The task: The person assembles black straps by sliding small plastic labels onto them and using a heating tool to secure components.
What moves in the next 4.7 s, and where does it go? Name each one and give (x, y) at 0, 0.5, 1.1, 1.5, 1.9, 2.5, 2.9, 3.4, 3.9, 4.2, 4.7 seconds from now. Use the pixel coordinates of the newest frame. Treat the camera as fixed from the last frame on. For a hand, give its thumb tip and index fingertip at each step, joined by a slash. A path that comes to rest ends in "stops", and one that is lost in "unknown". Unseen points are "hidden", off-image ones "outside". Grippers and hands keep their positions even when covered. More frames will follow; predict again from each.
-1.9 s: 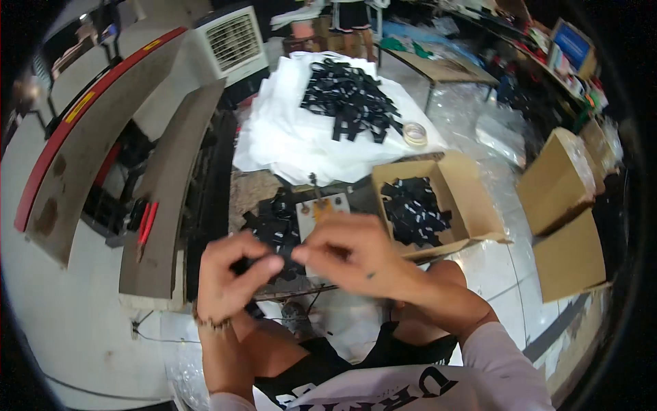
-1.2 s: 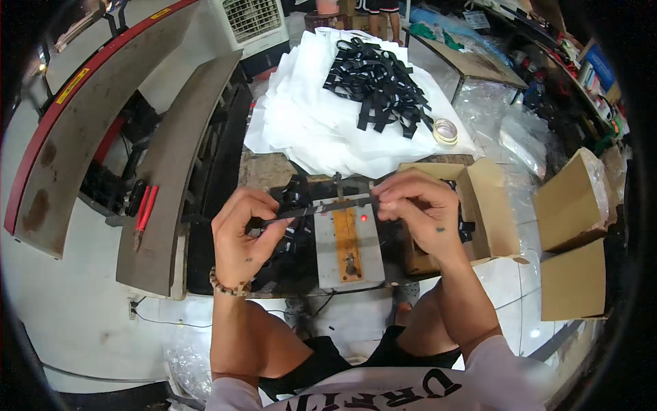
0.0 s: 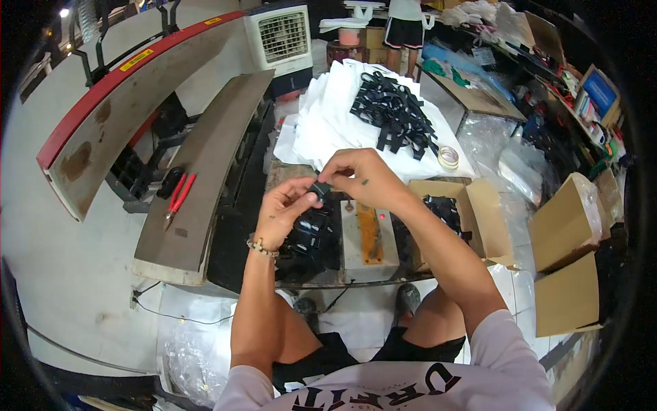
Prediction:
black printed label strip: (319, 191) (362, 197) (367, 209) (366, 210) (366, 210) (358, 212) (343, 202) (367, 208) stops
left hand: (315, 197)/(315, 179) (355, 198)/(356, 190) (357, 207)/(356, 202) (357, 208)/(357, 204) (357, 208)/(356, 204) (354, 208)/(355, 205) (334, 202)/(338, 193) (350, 210)/(349, 200) (356, 207)/(356, 203) stops
right hand: (330, 183)/(324, 180) (375, 197)/(372, 192) (380, 209)/(376, 202) (380, 210)/(377, 203) (379, 211)/(376, 204) (381, 210)/(378, 205) (402, 218)/(399, 211) (386, 202)/(383, 191) (394, 203)/(388, 198) (394, 205)/(387, 201) (392, 207)/(387, 204)

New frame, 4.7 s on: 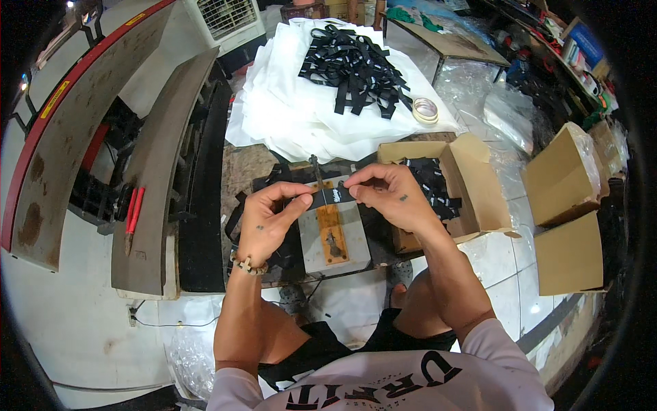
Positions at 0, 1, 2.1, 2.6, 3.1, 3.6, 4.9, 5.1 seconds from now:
black printed label strip: (327, 197) (323, 201) (327, 198) (327, 199) (297, 198) (330, 206) (322, 197) (322, 197)
left hand: (308, 198)/(311, 192) (303, 205)/(301, 192) (307, 198)/(309, 193) (309, 200)/(310, 194) (288, 195)/(290, 188) (321, 211)/(322, 197) (297, 199)/(300, 193) (297, 199)/(301, 194)
right hand: (355, 190)/(349, 186) (344, 199)/(338, 185) (354, 193)/(349, 189) (353, 194)/(348, 190) (396, 179)/(390, 172) (339, 209)/(336, 179) (354, 189)/(350, 184) (354, 189)/(350, 185)

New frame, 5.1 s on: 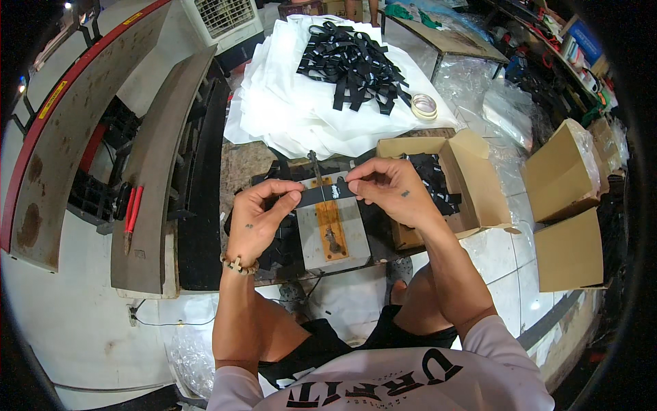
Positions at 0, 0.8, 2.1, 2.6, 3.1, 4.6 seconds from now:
black printed label strip: (321, 193) (296, 194) (321, 194) (321, 192) (321, 194) hidden
left hand: (296, 195)/(300, 190) (283, 193)/(285, 186) (306, 192)/(305, 184) (307, 192)/(306, 185) (309, 194)/(309, 187) (268, 202)/(261, 199)
right hand: (354, 185)/(349, 181) (402, 169)/(399, 162) (338, 191)/(334, 185) (339, 189)/(334, 184) (338, 191)/(333, 187) (425, 191)/(421, 186)

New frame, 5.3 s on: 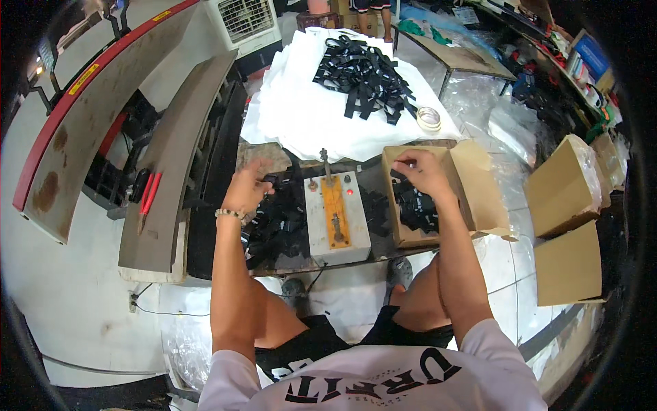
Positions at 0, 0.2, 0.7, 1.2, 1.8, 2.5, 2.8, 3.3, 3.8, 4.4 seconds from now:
black printed label strip: hidden hidden hidden (241, 226) (247, 142) (267, 218) (375, 332) (349, 315) (284, 234) (274, 183)
left hand: (266, 184)/(270, 165) (261, 161)/(264, 150) (259, 162)/(263, 156) (245, 235)/(236, 224) (245, 151)/(249, 153) (258, 217)/(245, 180) (290, 260)/(271, 205) (276, 237)/(261, 189) (266, 251)/(265, 219) (264, 178)/(265, 170)
right hand: (395, 165)/(399, 162) (391, 155)/(393, 155) (389, 142)/(390, 141) (379, 143)/(379, 141) (268, 153)/(267, 118) (259, 220)/(276, 206) (381, 326)/(384, 309) (343, 329)/(346, 321) (272, 243)/(275, 224) (288, 181)/(288, 172)

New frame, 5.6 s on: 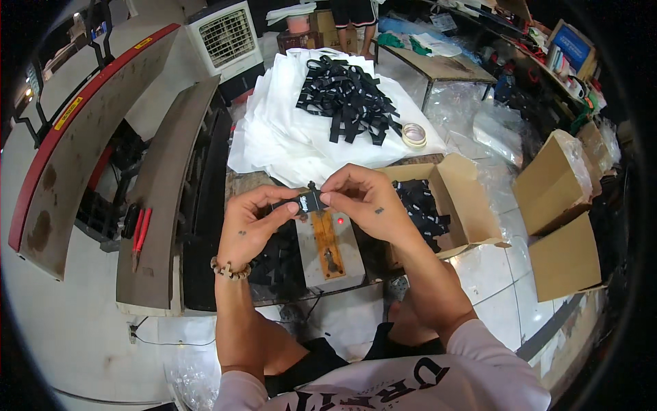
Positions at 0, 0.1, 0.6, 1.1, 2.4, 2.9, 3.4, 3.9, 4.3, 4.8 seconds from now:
black printed label strip: (308, 202) (311, 204) (316, 210) (317, 215) (307, 214) (315, 209) (316, 209) (319, 214) stops
left hand: (296, 208)/(297, 193) (297, 210)/(298, 197) (306, 213)/(307, 204) (307, 215)/(309, 207) (301, 215)/(303, 207) (310, 213)/(312, 199) (305, 212)/(307, 201) (305, 215)/(307, 208) stops
right hand: (326, 198)/(325, 190) (329, 201)/(327, 195) (331, 207)/(327, 203) (330, 211)/(327, 206) (355, 206)/(354, 202) (323, 211)/(317, 192) (330, 206)/(326, 199) (332, 209)/(329, 207) stops

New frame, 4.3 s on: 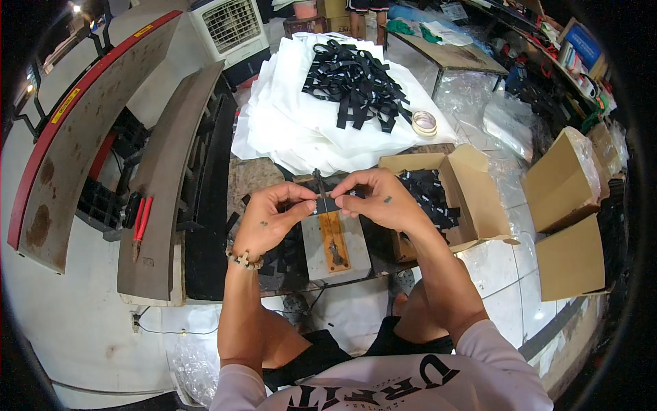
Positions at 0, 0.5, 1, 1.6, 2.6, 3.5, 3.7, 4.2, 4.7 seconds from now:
black printed label strip: (325, 206) (325, 206) (314, 209) (323, 204) (332, 203) (320, 208) (312, 206) (297, 226) (306, 293)
left hand: (311, 206)/(312, 199) (312, 207)/(314, 200) (308, 209)/(309, 203) (314, 205)/(315, 195) (314, 203)/(314, 199) (315, 204)/(316, 200) (306, 204)/(306, 198) (289, 226)/(289, 217) (296, 297)/(294, 283)
right hand: (339, 200)/(337, 199) (340, 202)/(337, 200) (351, 198)/(348, 193) (350, 187)/(346, 170) (355, 196)/(350, 191) (356, 199)/(351, 196) (367, 191)/(361, 186) (421, 181)/(421, 176) (315, 293)/(305, 264)

